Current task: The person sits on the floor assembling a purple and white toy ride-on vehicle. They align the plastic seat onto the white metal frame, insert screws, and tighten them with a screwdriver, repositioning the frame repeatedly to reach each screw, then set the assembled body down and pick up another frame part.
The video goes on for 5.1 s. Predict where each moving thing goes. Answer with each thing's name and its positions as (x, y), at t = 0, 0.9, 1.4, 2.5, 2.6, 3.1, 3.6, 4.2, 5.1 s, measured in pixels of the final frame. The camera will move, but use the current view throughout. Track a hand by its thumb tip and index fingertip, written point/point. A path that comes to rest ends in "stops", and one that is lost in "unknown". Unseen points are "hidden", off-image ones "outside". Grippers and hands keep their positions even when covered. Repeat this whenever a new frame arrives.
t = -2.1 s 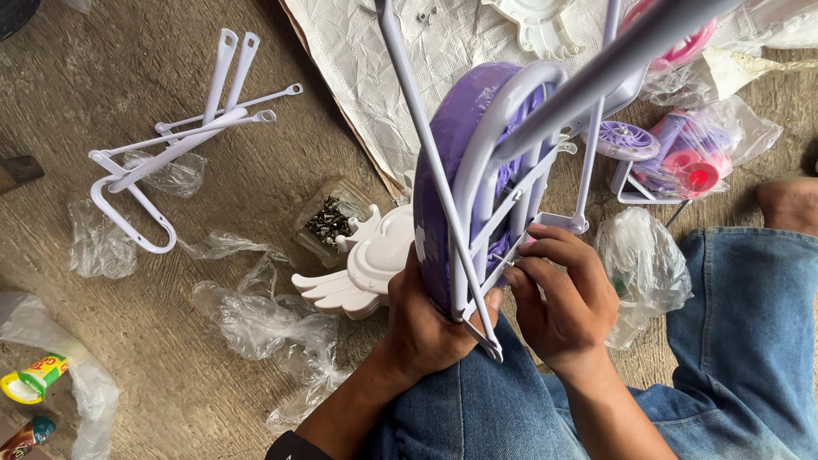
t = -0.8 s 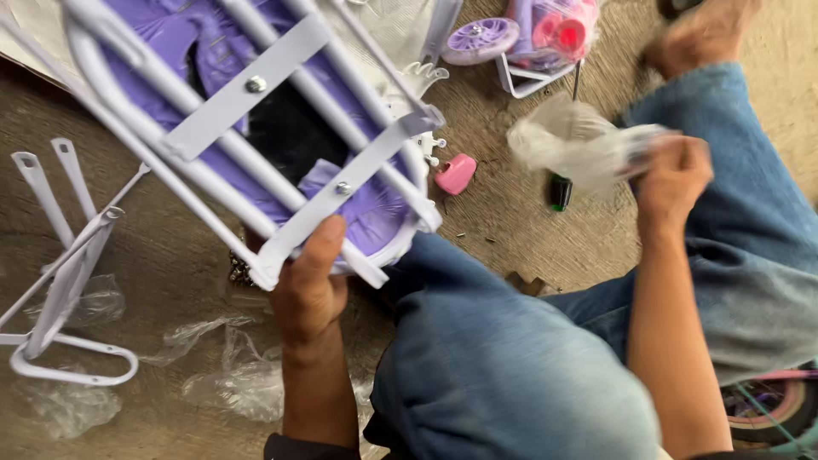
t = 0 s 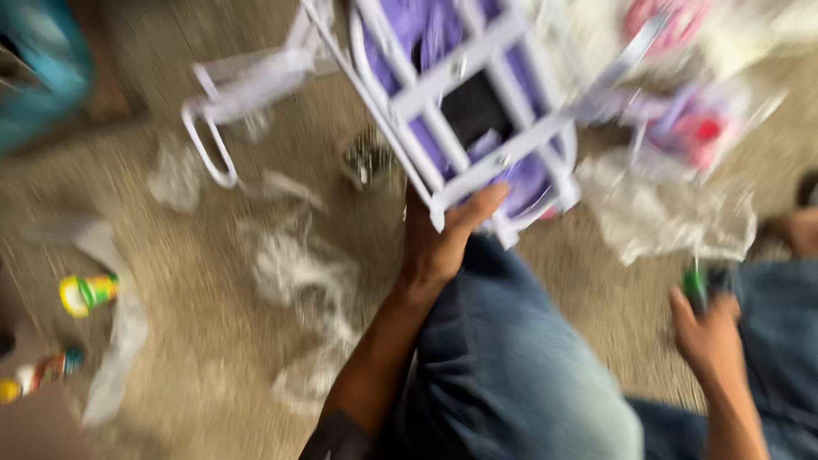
purple padded seat on white metal rack frame: (463, 102) (587, 146) (598, 150) (611, 156) (612, 157) (616, 161) (644, 183) (621, 185) (610, 187)
long screwdriver with green and black handle: (695, 279) (672, 402) (670, 411) (677, 417) (682, 422) (681, 420) (671, 413) (624, 420) (615, 430)
left hand: (499, 190)/(480, 144) (564, 235)/(533, 171) (573, 241)/(541, 176) (576, 246)/(549, 175) (581, 245)/(555, 174) (583, 247)/(558, 181) (589, 257)/(570, 192) (575, 262)/(555, 204) (572, 269)/(545, 210)
right hand: (669, 281)/(709, 286) (689, 459)/(710, 418) outside/(710, 428) outside/(711, 437) outside/(719, 441) outside/(719, 441) outside/(718, 443) outside/(654, 454) outside/(630, 450)

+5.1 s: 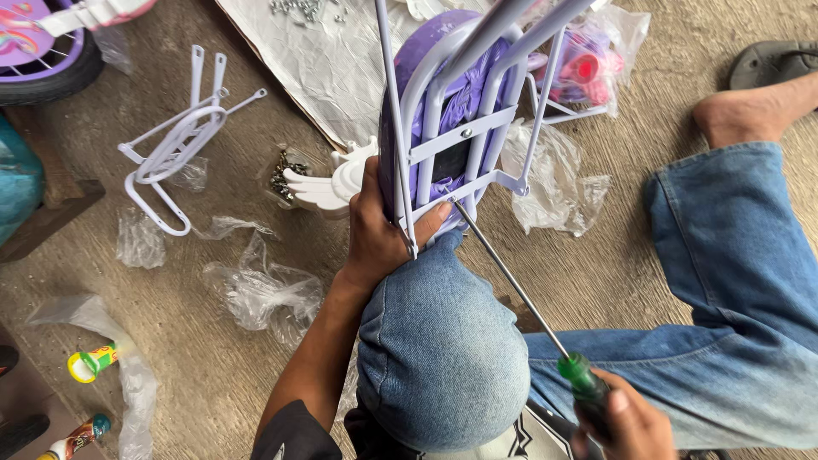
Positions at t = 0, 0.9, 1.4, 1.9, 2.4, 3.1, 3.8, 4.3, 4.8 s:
purple padded seat on white metal rack frame: (452, 125) (451, 121) (456, 123) (458, 120) (467, 118) (487, 124) (510, 126) stops
long screwdriver with green and black handle: (561, 349) (566, 348) (588, 346) (600, 319) (476, 180) (490, 208) (466, 206) (471, 184) (487, 195)
left hand: (445, 207)/(408, 162) (443, 204)/(401, 159) (448, 205)/(405, 162) (452, 202)/(409, 155) (464, 207)/(422, 161) (474, 213)/(432, 162) (483, 221)/(442, 159) (487, 217)/(447, 167) (489, 219)/(453, 163)
right hand: (613, 395)/(589, 367) (587, 424)/(601, 378) (620, 407)/(645, 374) (574, 384)/(587, 331) (475, 216)/(494, 201) (486, 218)/(498, 206) (488, 223)/(504, 206) (496, 231)/(505, 207) (504, 228)/(514, 207)

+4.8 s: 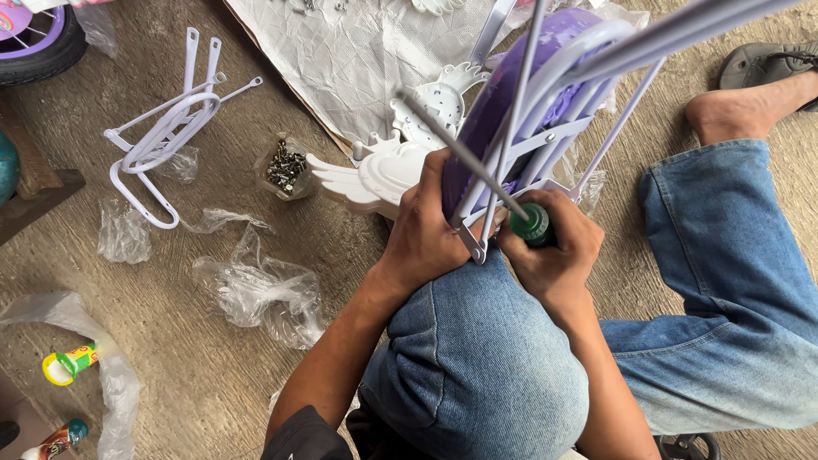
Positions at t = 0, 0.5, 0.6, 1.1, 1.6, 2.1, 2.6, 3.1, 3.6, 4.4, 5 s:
purple padded seat on white metal rack frame: (527, 121) (523, 121) (526, 122) (533, 127) (528, 123) (512, 117) (499, 114) (480, 108) (491, 111) (459, 112) (493, 128)
long screwdriver with green and black handle: (496, 188) (512, 194) (495, 180) (493, 198) (536, 180) (522, 211) (507, 192) (451, 215) (441, 244) (625, 242) (612, 333)
left hand: (499, 211)/(464, 154) (498, 212)/(464, 152) (500, 212)/(465, 154) (502, 215)/(466, 149) (506, 213)/(468, 153) (493, 207)/(458, 166) (490, 207)/(457, 162) (483, 201)/(447, 161) (490, 205)/(455, 166) (467, 192)/(428, 152) (477, 206)/(438, 161)
right hand: (512, 221)/(524, 200) (512, 220)/(525, 208) (506, 225)/(524, 208) (508, 216)/(526, 204) (513, 214)/(529, 202) (505, 207)/(525, 200) (503, 207)/(518, 201) (494, 206)/(510, 192) (485, 237)/(507, 200) (600, 283)/(639, 246) (634, 377)/(648, 328)

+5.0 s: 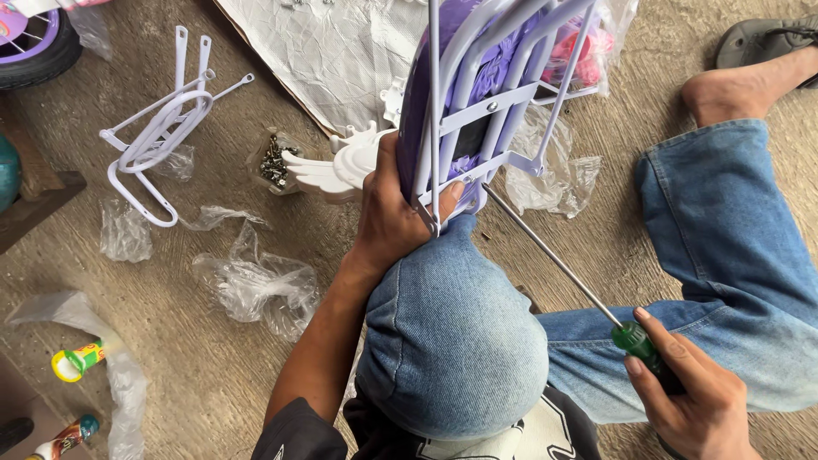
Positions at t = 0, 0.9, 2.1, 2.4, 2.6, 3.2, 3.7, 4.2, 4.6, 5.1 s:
purple padded seat on white metal rack frame: (473, 105) (479, 105) (485, 100) (463, 98) (463, 98) (442, 98) (428, 98) (424, 99) (461, 109) (446, 104)
long screwdriver with green and black handle: (607, 314) (598, 317) (597, 324) (590, 325) (599, 316) (586, 318) (552, 331) (543, 338) (571, 348) (581, 334)
left hand: (460, 187)/(419, 141) (461, 186)/(422, 135) (473, 183)/(429, 133) (460, 176)/(414, 130) (457, 177)/(410, 129) (445, 177)/(402, 144) (437, 178)/(395, 143) (430, 179)/(388, 142) (449, 187)/(405, 142) (440, 184)/(396, 143)
right hand: (631, 359)/(644, 309) (654, 358)/(641, 330) (624, 379)/(641, 343) (620, 403)/(623, 356) (631, 387)/(652, 353) (623, 389)/(650, 358) (569, 400)/(591, 360) (582, 403)/(571, 373) (606, 393)/(624, 365) (619, 397)/(652, 374)

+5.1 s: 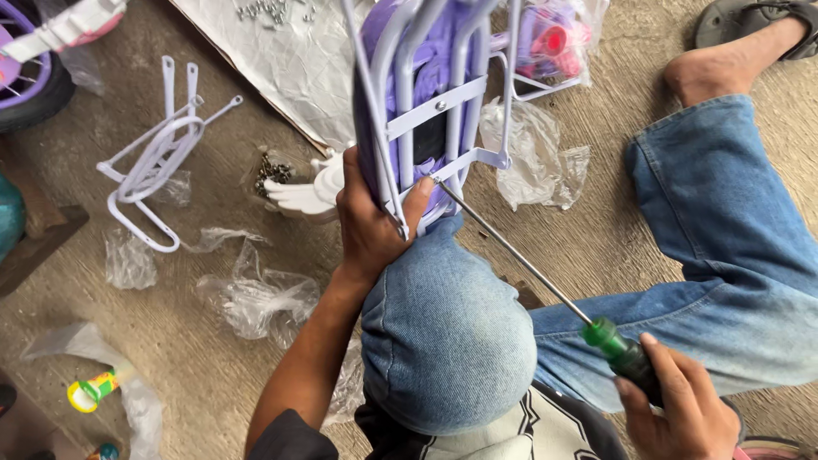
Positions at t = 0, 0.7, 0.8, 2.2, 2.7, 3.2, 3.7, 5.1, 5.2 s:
purple padded seat on white metal rack frame: (424, 102) (438, 104) (436, 104) (457, 103) (465, 103) (460, 105) (458, 104) (462, 108) (465, 108)
long screwdriver with green and black handle: (582, 316) (572, 325) (570, 325) (572, 330) (574, 334) (584, 328) (580, 333) (593, 334) (581, 344)
left hand: (427, 179)/(380, 144) (436, 181)/(392, 141) (434, 182)/(387, 143) (449, 182)/(405, 134) stops
right hand: (624, 374)/(654, 348) (631, 364)/(615, 336) (621, 365)/(611, 337) (607, 399)/(595, 364) (601, 389)/(607, 350) (616, 387)/(648, 357) (606, 402)/(629, 360) (624, 389)/(650, 362) (614, 388)/(636, 363)

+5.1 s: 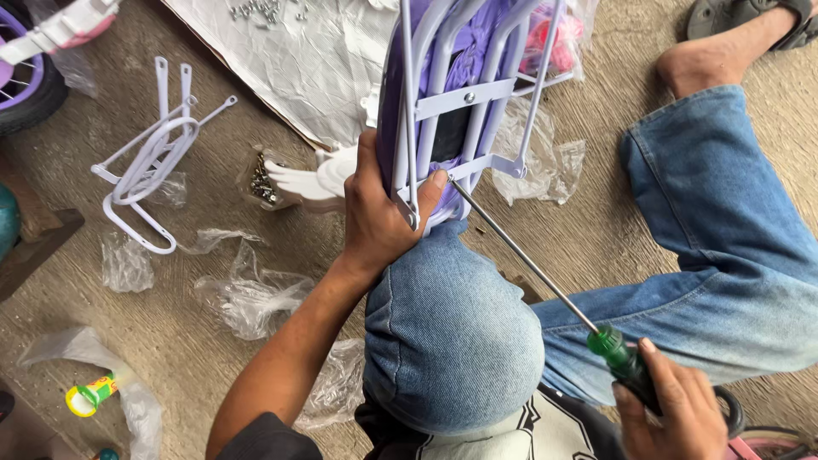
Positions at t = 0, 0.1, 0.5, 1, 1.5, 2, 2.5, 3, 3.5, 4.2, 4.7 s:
purple padded seat on white metal rack frame: (451, 97) (455, 97) (443, 96) (442, 96) (455, 99) (459, 101) (447, 99) (460, 96) (458, 98) (442, 97) (429, 98)
long screwdriver with green and black handle: (588, 323) (576, 334) (577, 325) (581, 329) (580, 333) (592, 333) (589, 325) (594, 332) (605, 326) (606, 314) (599, 317)
left hand: (441, 175)/(399, 128) (442, 176)/(399, 130) (436, 174)/(392, 131) (434, 176)/(394, 132) (444, 176)/(401, 135) (449, 178)/(405, 133) (441, 176)/(393, 134) (453, 176)/(410, 135) (447, 173)/(404, 130) (437, 174)/(394, 142) (431, 175)/(390, 150)
right hand: (619, 377)/(644, 350) (609, 377)/(631, 351) (610, 386)/(635, 352) (623, 402)/(621, 357) (613, 398)/(623, 356) (630, 392)/(639, 348) (644, 372)/(622, 339) (635, 387)/(629, 344) (640, 388)/(654, 358) (659, 385)/(661, 340) (658, 399)/(645, 352)

